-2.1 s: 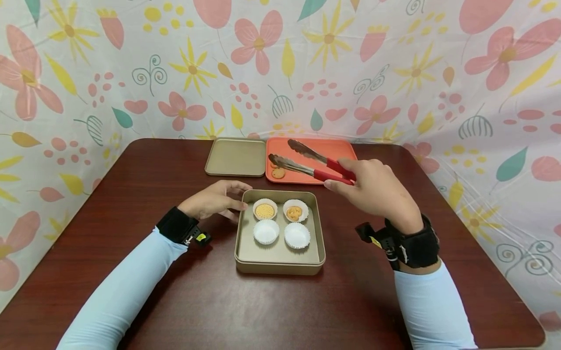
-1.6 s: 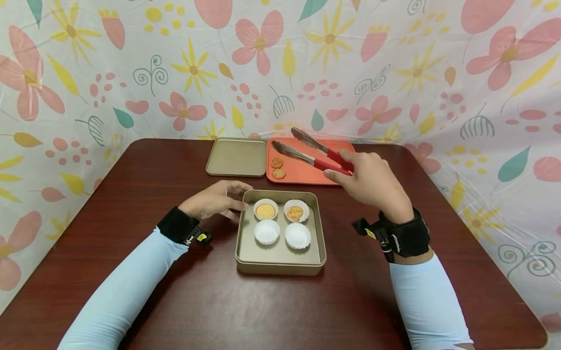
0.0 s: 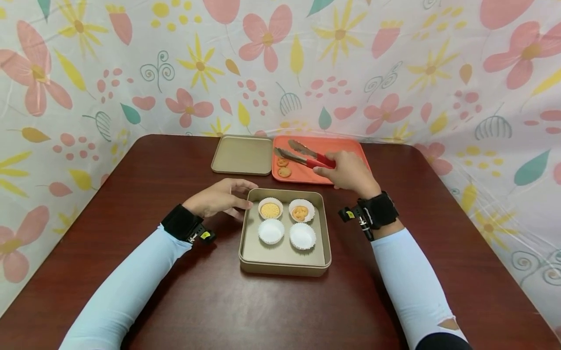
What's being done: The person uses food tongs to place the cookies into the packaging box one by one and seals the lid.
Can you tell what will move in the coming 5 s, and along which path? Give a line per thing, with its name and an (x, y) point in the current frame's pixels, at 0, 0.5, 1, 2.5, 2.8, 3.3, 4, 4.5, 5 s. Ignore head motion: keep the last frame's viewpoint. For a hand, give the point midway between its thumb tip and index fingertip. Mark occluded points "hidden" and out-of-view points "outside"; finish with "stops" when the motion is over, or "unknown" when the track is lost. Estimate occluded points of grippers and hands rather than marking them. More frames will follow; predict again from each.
red-handled metal tongs: (313, 159) (311, 164) (310, 167) (310, 164) (313, 159) (318, 151) (317, 155) (326, 163) (333, 179)
brown pretzel-shaped cookie: (282, 162) (282, 162) (282, 162) (285, 159) (287, 153) (288, 139) (280, 142) (286, 153) (290, 174)
right hand: (327, 170) (325, 172) (324, 175) (326, 174) (326, 167) (333, 157) (335, 158) (345, 167) (356, 184)

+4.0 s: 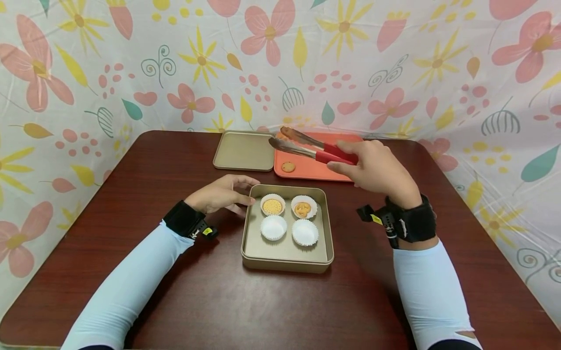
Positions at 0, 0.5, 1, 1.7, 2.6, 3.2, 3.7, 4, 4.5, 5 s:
red-handled metal tongs: (320, 152) (329, 159) (337, 176) (345, 195) (345, 213) (343, 216) (342, 215) (342, 211) (341, 185) (336, 154)
brown pretzel-shaped cookie: (282, 138) (289, 150) (293, 171) (300, 195) (303, 219) (302, 224) (304, 234) stops
right hand: (338, 154) (349, 163) (360, 181) (368, 198) (366, 216) (362, 220) (362, 220) (364, 213) (366, 188) (356, 160)

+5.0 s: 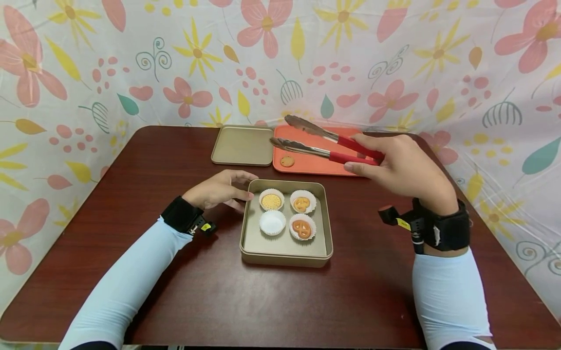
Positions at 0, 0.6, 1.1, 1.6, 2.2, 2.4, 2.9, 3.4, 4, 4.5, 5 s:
red-handled metal tongs: (335, 149) (326, 142) (321, 146) (317, 156) (316, 164) (315, 164) (316, 165) (317, 165) (316, 166) (319, 161) (322, 153)
round golden cookie: (287, 161) (287, 161) (287, 161) (287, 161) (287, 161) (287, 159) (289, 159) (289, 159) (291, 160) (291, 153) (289, 143)
right hand: (355, 154) (343, 147) (337, 150) (333, 158) (333, 165) (332, 166) (332, 167) (333, 166) (332, 167) (336, 162) (340, 155)

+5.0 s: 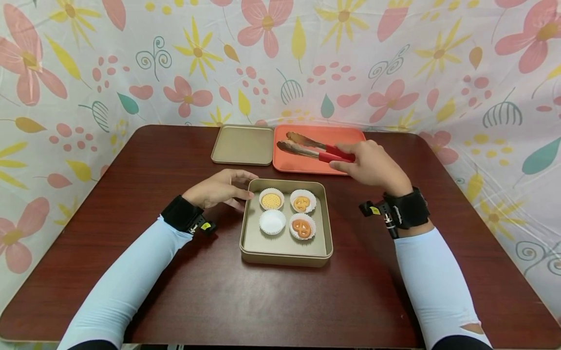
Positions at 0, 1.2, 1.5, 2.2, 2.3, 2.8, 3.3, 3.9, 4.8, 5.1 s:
red-handled metal tongs: (323, 153) (320, 170) (322, 167) (321, 172) (321, 173) (318, 177) (316, 177) (317, 177) (315, 175) (319, 169)
round golden cookie: (289, 143) (276, 166) (282, 177) (282, 177) (282, 177) (282, 177) (283, 177) (282, 174) (282, 169) (284, 162)
right hand: (340, 154) (340, 174) (343, 171) (340, 175) (339, 175) (336, 178) (333, 179) (333, 178) (333, 176) (337, 171)

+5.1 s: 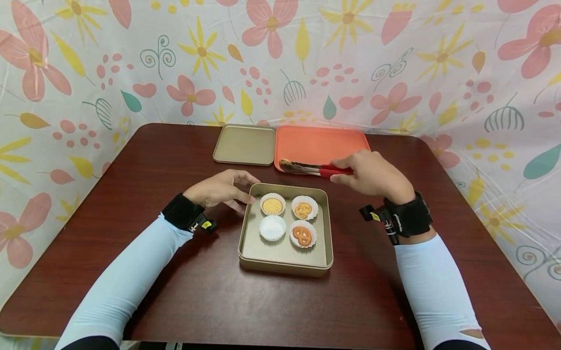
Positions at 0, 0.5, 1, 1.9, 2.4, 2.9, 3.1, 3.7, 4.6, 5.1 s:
red-handled metal tongs: (321, 170) (327, 168) (328, 182) (315, 211) (314, 213) (316, 203) (317, 196) (319, 164) (360, 128) (379, 131)
round golden cookie: (286, 162) (282, 163) (278, 184) (269, 225) (265, 224) (265, 236) stops
right hand: (339, 172) (349, 173) (350, 188) (335, 216) (334, 218) (337, 207) (338, 201) (340, 170) (375, 132) (389, 129)

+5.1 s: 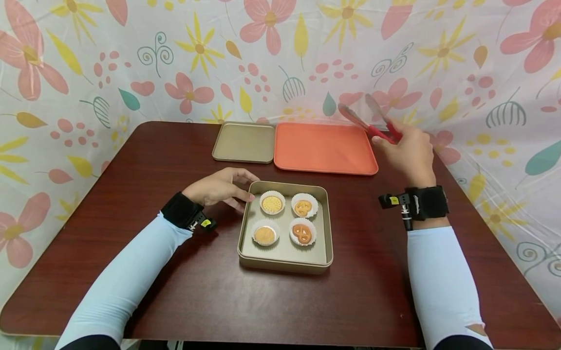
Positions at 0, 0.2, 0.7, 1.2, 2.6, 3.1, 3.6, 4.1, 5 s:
red-handled metal tongs: (379, 128) (387, 134) (397, 143) (398, 154) (392, 164) stops
left hand: (264, 192) (264, 192) (264, 192) (265, 192) (264, 192) (244, 166) (224, 150) (229, 147) (227, 146)
right hand: (389, 126) (396, 129) (400, 147) (401, 158) (400, 166) (406, 146) (404, 126) (393, 121) (388, 122)

